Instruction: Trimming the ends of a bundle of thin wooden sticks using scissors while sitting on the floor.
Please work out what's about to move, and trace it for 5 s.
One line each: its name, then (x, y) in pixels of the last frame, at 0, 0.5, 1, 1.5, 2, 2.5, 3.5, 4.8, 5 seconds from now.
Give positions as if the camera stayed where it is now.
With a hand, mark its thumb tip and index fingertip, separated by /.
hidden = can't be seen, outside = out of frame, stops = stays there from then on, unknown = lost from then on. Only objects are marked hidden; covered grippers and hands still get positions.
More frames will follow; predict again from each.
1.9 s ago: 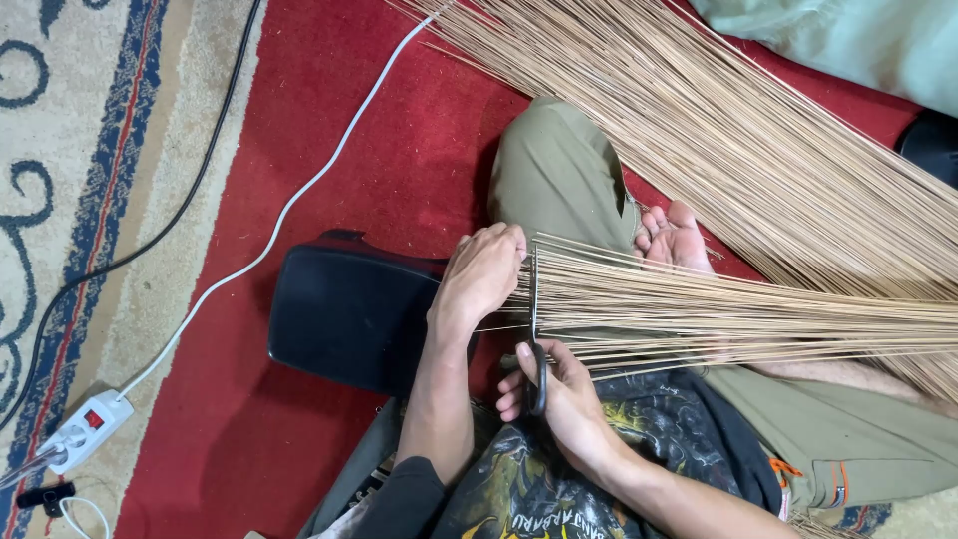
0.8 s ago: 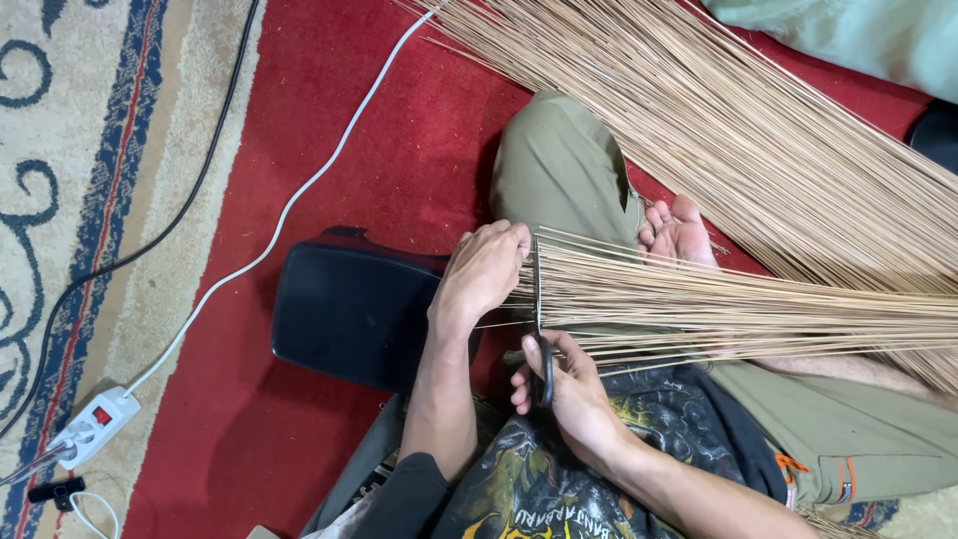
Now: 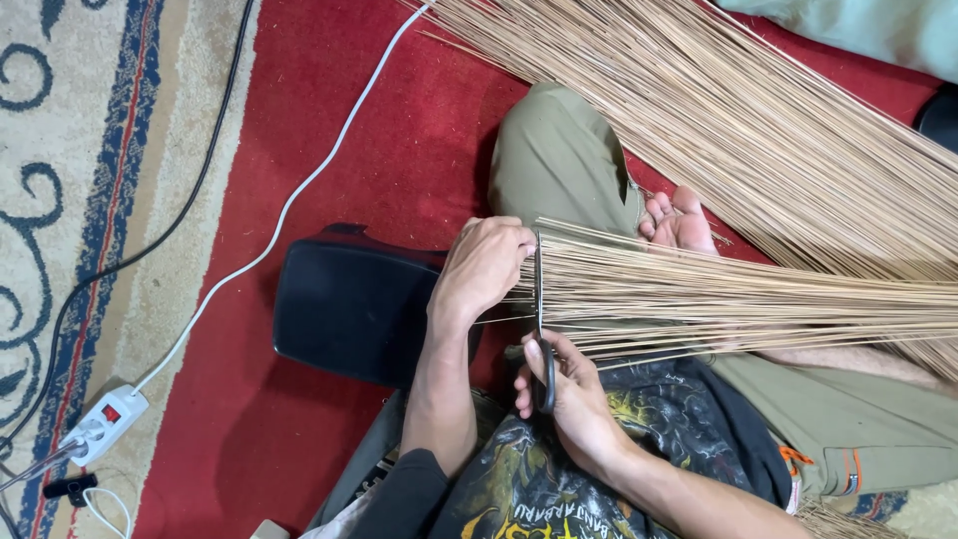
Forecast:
black-handled scissors: (540, 325) (544, 309) (541, 314) (543, 306) (537, 311) (507, 348) (629, 252) (676, 255) (687, 261)
small bundle of thin wooden sticks: (726, 302) (723, 304) (719, 305) (716, 308) (714, 311) (702, 325) stops
short stick offcut: hidden hidden hidden hidden hidden hidden (586, 258) (634, 265) (643, 267)
left hand: (521, 247)/(524, 255) (524, 261)/(526, 267) (520, 262)/(524, 268) (526, 269)/(524, 279) (518, 258)/(501, 278) (450, 206)/(463, 206) (547, 282)/(573, 251) (615, 285)/(625, 258) (620, 276)/(626, 272)
right hand: (531, 347)/(517, 339) (539, 325)/(525, 325) (536, 334)/(521, 335) (543, 320)/(523, 325) (530, 325)/(520, 331) (501, 384)/(501, 369) (586, 294)/(614, 265) (636, 291)/(665, 264) (648, 297)/(672, 265)

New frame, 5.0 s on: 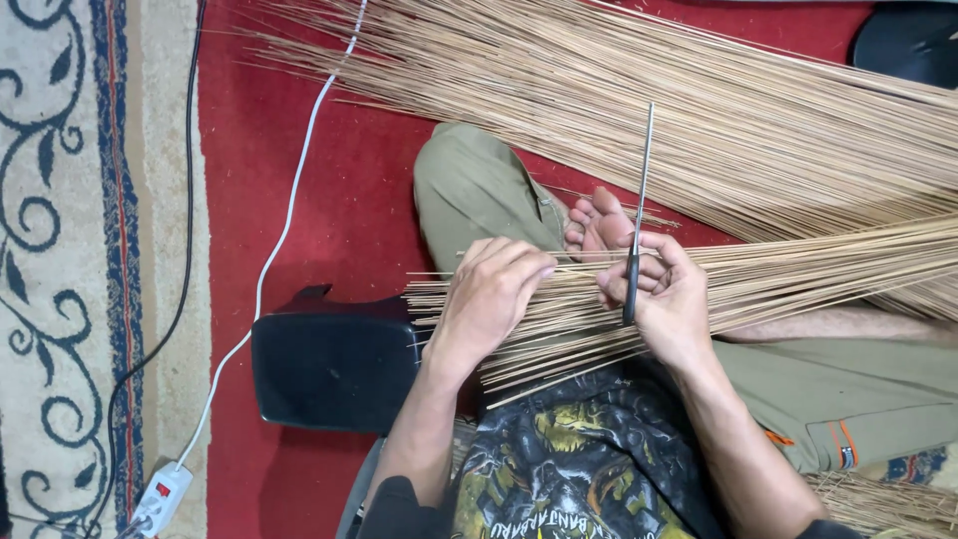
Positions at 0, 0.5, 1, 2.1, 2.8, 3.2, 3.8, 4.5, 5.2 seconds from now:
black-handled scissors: (636, 235) (668, 221) (703, 195) (629, 205) (655, 200) (641, 199) (553, 276) (477, 364) (468, 340)
small bundle of thin wooden sticks: (708, 289) (708, 289) (708, 289) (708, 289) (708, 289) (708, 289) (721, 284) (732, 270) (732, 272)
short stick offcut: (576, 255) (622, 250) (669, 204) hidden (641, 219) hidden hidden hidden hidden
left hand: (548, 270)/(557, 264) (591, 271)/(594, 238) (636, 235)/(635, 236) (615, 221)/(610, 230) (618, 241)/(618, 227) (504, 279)/(507, 268) (435, 287)/(443, 265) (448, 262)/(454, 261) (445, 262)/(452, 263)
right hand: (601, 281)/(624, 242) (635, 272)/(654, 231) (673, 239)/(695, 202) (644, 246)/(645, 219) (664, 242)/(664, 207) (633, 244)/(641, 204) (534, 330)/(549, 280) (475, 392)/(473, 389) (457, 355)/(464, 362)

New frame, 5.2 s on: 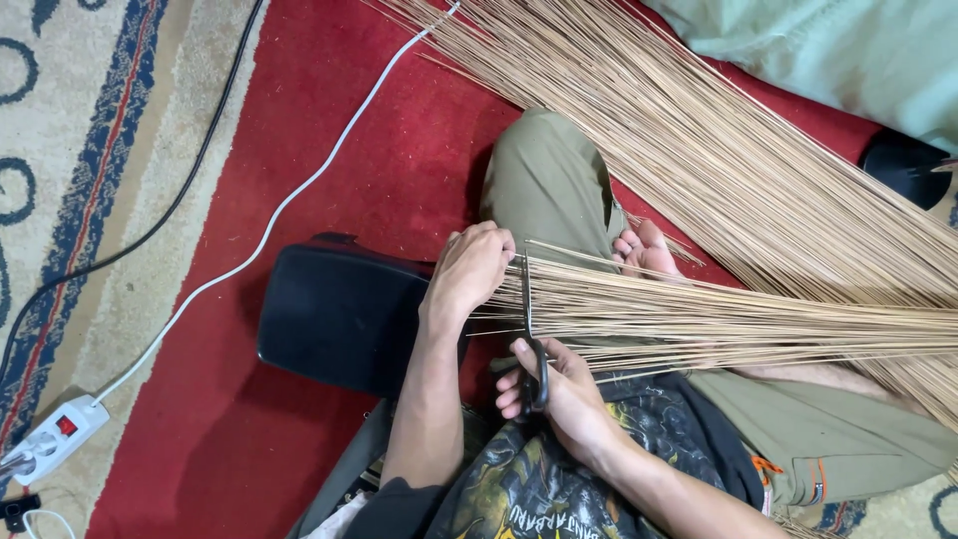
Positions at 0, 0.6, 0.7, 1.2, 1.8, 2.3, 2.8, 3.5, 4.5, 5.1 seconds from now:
black-handled scissors: (530, 332) (527, 325) (528, 326) (529, 327) (532, 328) (537, 325) (536, 313) (523, 328) (707, 258) (747, 241)
small bundle of thin wooden sticks: (718, 325) (719, 325) (719, 325) (716, 327) (707, 325) (705, 322) (702, 322) (698, 337) stops
short stick offcut: hidden hidden hidden hidden hidden hidden hidden (499, 246) (694, 267) (734, 255)
left hand: (502, 254)/(506, 257) (507, 255)/(509, 258) (505, 256)/(509, 258) (505, 258)/(511, 259) (512, 259)/(518, 255) (510, 266)/(517, 262) (523, 276)/(511, 285) (492, 249)/(504, 252) (649, 283)/(660, 280) (680, 258)/(679, 259)
right hand: (521, 343)/(515, 354) (520, 338)/(512, 343) (520, 341)/(513, 348) (523, 342)/(515, 350) (525, 345)/(514, 343) (532, 341)/(518, 338) (531, 323)/(518, 325) (512, 349)/(509, 342) (655, 280)/(692, 251) (722, 272)/(747, 245)

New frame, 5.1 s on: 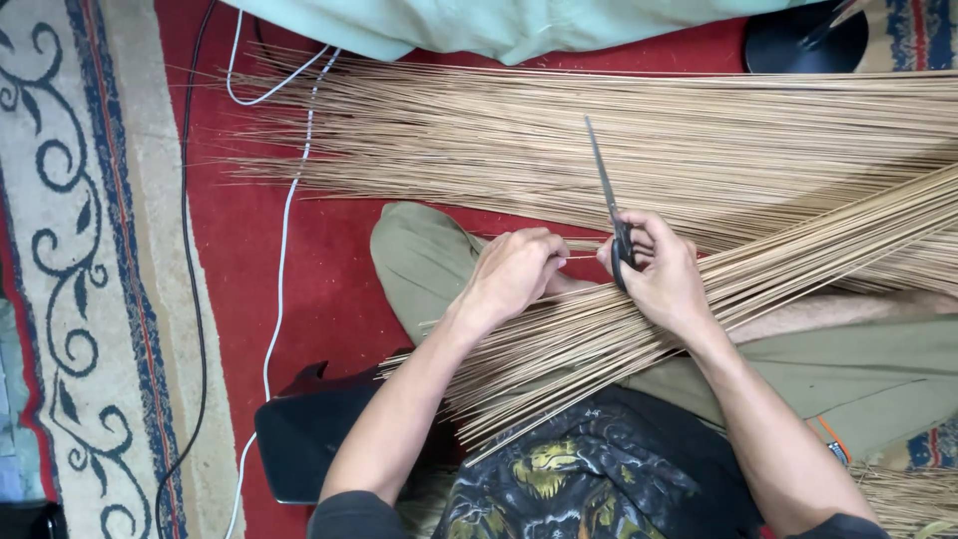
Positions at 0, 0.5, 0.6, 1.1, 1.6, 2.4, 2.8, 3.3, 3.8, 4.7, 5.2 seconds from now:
black-handled scissors: (614, 213) (583, 219) (583, 217) (584, 221) (583, 222) (591, 248) (598, 248) (587, 248) (516, 281) (441, 460) (437, 454)
small bundle of thin wooden sticks: (681, 299) (681, 299) (681, 299) (681, 299) (681, 299) (681, 299) (681, 299) (681, 299) (654, 316) (669, 308) (679, 313)
short stick offcut: (582, 249) (579, 247) (579, 246) (576, 245) (574, 254) (536, 249) hidden hidden hidden hidden hidden
left hand: (557, 262)/(558, 262) (565, 256)/(561, 260) (567, 254)/(564, 258) (554, 252)/(560, 257) (558, 262)/(564, 258) (571, 327)/(563, 287) (563, 351)/(568, 283) (519, 340)/(516, 291) (399, 362)/(411, 367) (403, 367)/(418, 354) (408, 368)/(423, 347)
right hand: (604, 258)/(616, 217) (599, 256)/(589, 222) (598, 254)/(589, 220) (596, 258)/(589, 227) (595, 263)/(589, 230) (605, 292)/(603, 256) (610, 295)/(606, 256) (596, 286)/(592, 245) (509, 331)/(526, 279) (443, 486)/(444, 488) (432, 473)/(439, 477)

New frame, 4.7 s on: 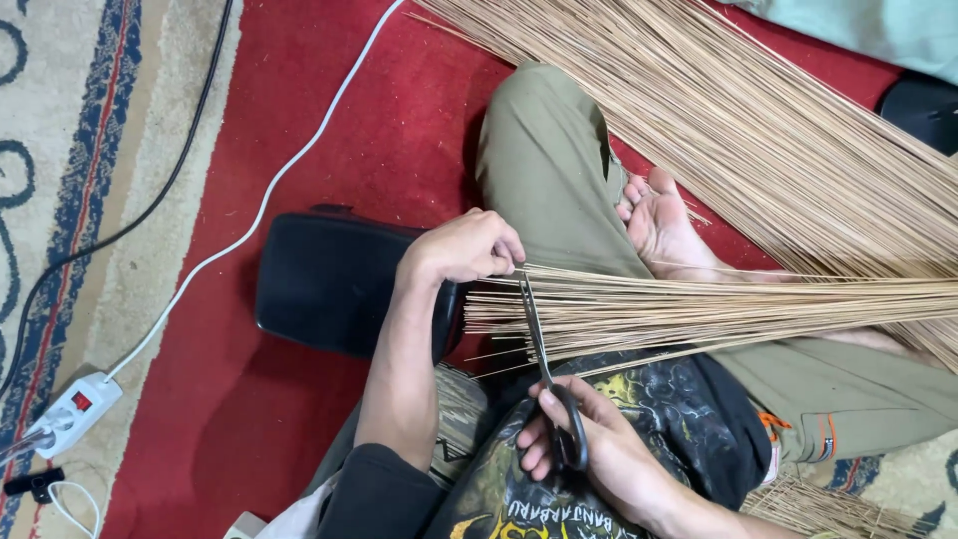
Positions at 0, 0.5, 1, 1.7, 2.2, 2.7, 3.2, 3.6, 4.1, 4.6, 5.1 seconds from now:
black-handled scissors: (543, 368) (540, 361) (537, 365) (540, 355) (538, 356) (539, 355) (541, 344) (543, 344) (547, 339) (546, 324) (540, 330)
left hand: (501, 267)/(515, 261) (509, 270)/(525, 256) (514, 268)/(528, 256) (520, 271)/(532, 255) (518, 272)/(530, 258) (522, 273)/(525, 270) stops
right hand: (549, 393)/(530, 397) (539, 377)/(524, 385) (535, 381)/(521, 390) (537, 370)/(522, 382) (535, 370)/(521, 375) (535, 369)/(523, 376) (538, 359)/(526, 365) (540, 358)/(530, 361) (544, 354)/(535, 356) (542, 340)/(533, 352) (535, 343)/(527, 349)

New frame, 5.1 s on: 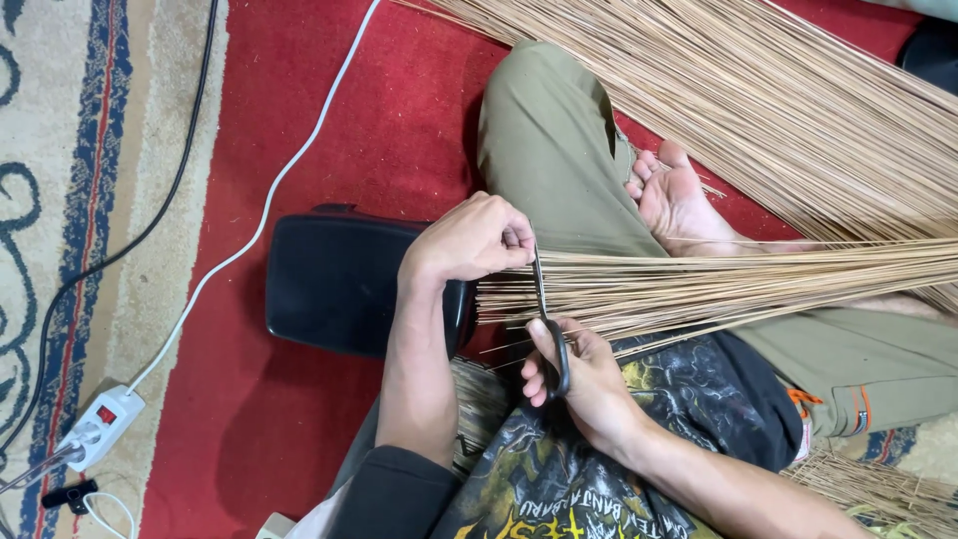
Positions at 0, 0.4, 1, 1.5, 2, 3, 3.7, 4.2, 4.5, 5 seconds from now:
black-handled scissors: (542, 311) (531, 345) (619, 240) (674, 222) (740, 223) (650, 206) (644, 204) (644, 203) (647, 203) (735, 173)
small bundle of thin wooden sticks: (718, 289) (715, 310) stops
short stick offcut: hidden (490, 203) (543, 213) (635, 247) (702, 238) (633, 220) (626, 221) (628, 222) (632, 220) (686, 206)
left hand: (519, 260)/(523, 255) (500, 204)/(497, 205) (536, 221)/(546, 207) (635, 251)/(654, 233) (689, 236)/(693, 236) (608, 227)/(610, 227) (609, 229)/(612, 213) (611, 225)/(613, 216) (617, 226)/(621, 214) (660, 213)/(664, 201)
right hand: (537, 326)/(531, 332) (529, 363)/(510, 364) (584, 281)/(597, 250) (632, 258)/(655, 230) (704, 254)/(727, 226) (655, 239)/(655, 208) (648, 240)/(654, 207) (647, 238)/(653, 208) (649, 235)/(655, 205) (709, 210)/(731, 181)

